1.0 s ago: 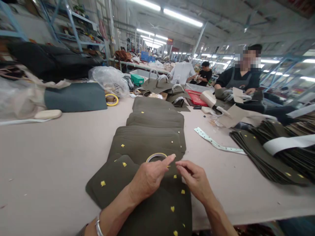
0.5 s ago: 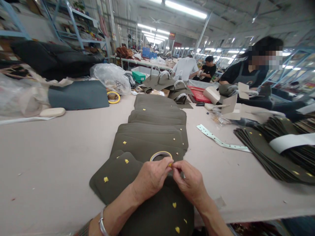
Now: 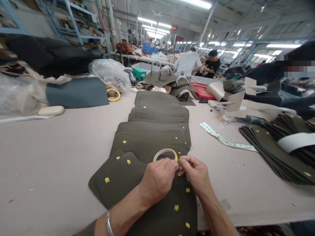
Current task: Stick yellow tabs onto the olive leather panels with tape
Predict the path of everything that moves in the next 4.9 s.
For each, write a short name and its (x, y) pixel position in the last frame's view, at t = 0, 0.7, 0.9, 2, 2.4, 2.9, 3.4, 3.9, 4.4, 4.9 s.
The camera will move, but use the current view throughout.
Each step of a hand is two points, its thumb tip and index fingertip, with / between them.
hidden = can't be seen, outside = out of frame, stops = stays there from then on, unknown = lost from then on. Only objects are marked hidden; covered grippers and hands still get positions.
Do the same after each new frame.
yellow tape roll: (165, 158) (159, 155) (159, 155) (160, 158) (163, 162) (162, 160) (156, 151) (157, 153) (156, 153) (156, 151)
yellow tape tab: (179, 161) (179, 156) (179, 154) hidden hidden hidden (174, 172) hidden hidden hidden
yellow tape tab: hidden hidden hidden hidden hidden hidden (182, 158) (180, 162) (178, 165) hidden
left hand: (174, 166)/(174, 171) (168, 166)/(169, 168) (167, 166)/(169, 168) (169, 164)/(175, 157) (172, 169)/(176, 158) (173, 168)/(172, 173) (167, 159)/(167, 162) (167, 162)/(167, 164) (166, 162)/(167, 163) (167, 158)/(168, 161)
right hand: (180, 159)/(179, 162) (180, 153)/(179, 151) (183, 156)/(182, 156) (177, 162)/(177, 165) (178, 170)/(173, 169) (179, 167)/(177, 170) (182, 158)/(182, 161) (179, 165)/(177, 169) (181, 165)/(180, 168) (177, 165)/(176, 170)

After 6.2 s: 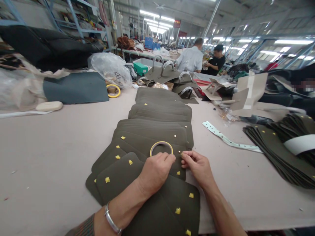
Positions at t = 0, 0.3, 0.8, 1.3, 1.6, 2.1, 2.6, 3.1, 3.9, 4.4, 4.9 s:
yellow tape roll: (161, 151) (160, 151) (159, 152) (157, 152) (158, 150) (161, 156) (160, 154) (157, 152) (157, 152) (155, 150) (154, 152)
yellow tape tab: (181, 153) (180, 153) (180, 153) hidden hidden hidden hidden (177, 170) (177, 170) (177, 170) hidden
left hand: (172, 162)/(172, 165) (169, 163)/(169, 164) (167, 163)/(168, 165) (167, 161)/(168, 163) (168, 160)/(172, 160) (171, 166)/(175, 155) (170, 163)/(171, 166) (166, 163)/(166, 165) (165, 163)/(166, 165) (165, 158)/(165, 161) (166, 158)/(166, 160)
right hand: (181, 153)/(181, 155) (180, 153)/(178, 155) (182, 155)/(181, 156) (179, 155)/(175, 155) (179, 163)/(178, 166) (177, 164)/(173, 164) (177, 163)/(175, 167) (177, 153)/(177, 156) (178, 152)/(179, 149) (175, 152)/(174, 154) (177, 170)/(176, 175)

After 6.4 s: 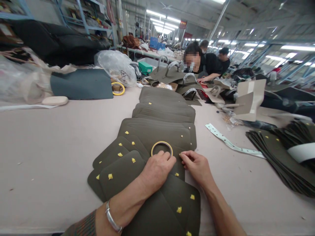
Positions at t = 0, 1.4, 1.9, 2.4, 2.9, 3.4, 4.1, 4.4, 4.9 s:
yellow tape roll: (162, 151) (164, 154) (166, 153) (168, 155) (163, 149) (163, 149) (165, 152) stops
left hand: (170, 164)/(170, 165) (175, 164)/(180, 156) (175, 165)/(178, 164) (177, 163)/(176, 167) (173, 163)/(172, 163) (172, 163)/(172, 163) (175, 162)/(179, 158) (177, 164)/(181, 151) (175, 164)/(175, 166)
right hand: (181, 154)/(180, 156) (182, 161)/(177, 160) (182, 164)/(178, 166) (184, 157)/(184, 161) (183, 155)/(180, 158) (185, 157)/(183, 159) (183, 165)/(181, 169) (183, 163)/(178, 159) (183, 166)/(178, 167)

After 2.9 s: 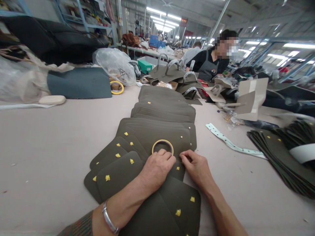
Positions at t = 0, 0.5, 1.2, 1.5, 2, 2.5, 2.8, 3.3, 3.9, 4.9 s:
yellow tape roll: (162, 149) (162, 150) (164, 153) (165, 155) (164, 154) (163, 151) (162, 151) (162, 151) (163, 151) (165, 156)
yellow tape tab: (182, 157) (181, 156) hidden hidden hidden (179, 170) (179, 170) (179, 170) hidden hidden
left hand: (172, 164)/(171, 164) (172, 164)/(171, 164) (174, 164)/(179, 159) (176, 165)/(180, 153) (174, 165)/(174, 168) (172, 164)/(171, 166) (172, 165)/(171, 166) (171, 165)/(171, 166) (172, 163)/(174, 165) (175, 166)/(176, 168)
right hand: (183, 156)/(180, 158) (184, 158)/(182, 159) (183, 166)/(180, 170) (183, 165)/(177, 160) (182, 168)/(178, 169) (184, 151)/(183, 152) (183, 150)/(180, 152) (185, 153)/(183, 153) (181, 164)/(180, 168) (183, 168)/(179, 169)

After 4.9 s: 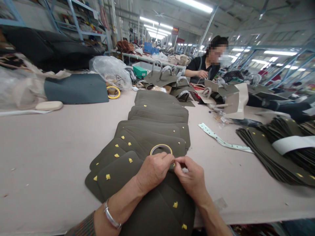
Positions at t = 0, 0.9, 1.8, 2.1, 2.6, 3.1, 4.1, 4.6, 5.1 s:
yellow tape roll: (161, 153) (160, 150) (159, 149) (161, 149) (163, 155) (163, 152) (161, 150) (159, 151) (160, 146)
yellow tape tab: hidden (178, 161) (177, 163) (178, 166) (178, 172) (178, 172) (178, 172) (178, 172) hidden
left hand: (171, 162)/(171, 164) (167, 161)/(168, 163) (168, 159)/(169, 162) (169, 159)/(170, 161) (172, 162)/(176, 150) (172, 162)/(174, 163) (169, 162)/(169, 163) (167, 160)/(168, 162) (168, 156)/(170, 156)
right hand: (177, 163)/(174, 165) (179, 159)/(179, 162) (181, 164)/(179, 167) (178, 162)/(176, 165) (182, 162)/(178, 158) (179, 163)/(176, 165) (180, 152)/(179, 153) (181, 154)/(179, 155) (179, 165)/(178, 170)

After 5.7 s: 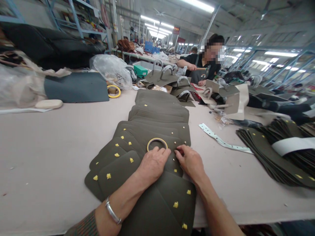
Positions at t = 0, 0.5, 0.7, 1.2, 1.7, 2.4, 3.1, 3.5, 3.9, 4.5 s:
yellow tape roll: (157, 147) (160, 151) (160, 152) (158, 151) (159, 149) (159, 149) (159, 151) (160, 150) (161, 152) (163, 153)
yellow tape tab: hidden hidden hidden hidden (176, 158) (175, 159) (175, 173) hidden hidden hidden
left hand: (165, 157)/(169, 156) (167, 161)/(174, 147) (168, 161)/(173, 149) (168, 158)/(170, 160) (168, 158)/(168, 161) (167, 160)/(167, 163) (167, 159)/(168, 162) (169, 159)/(175, 152) (169, 161)/(173, 152) (172, 161)/(171, 166)
right hand: (178, 152)/(177, 150) (175, 159)/(171, 156) (174, 159)/(170, 158) (176, 160)/(173, 161) (177, 157)/(177, 159) (178, 158)/(178, 157) (176, 159)/(175, 164) (180, 159)/(176, 158) (176, 160)/(171, 161) (176, 154)/(177, 157)

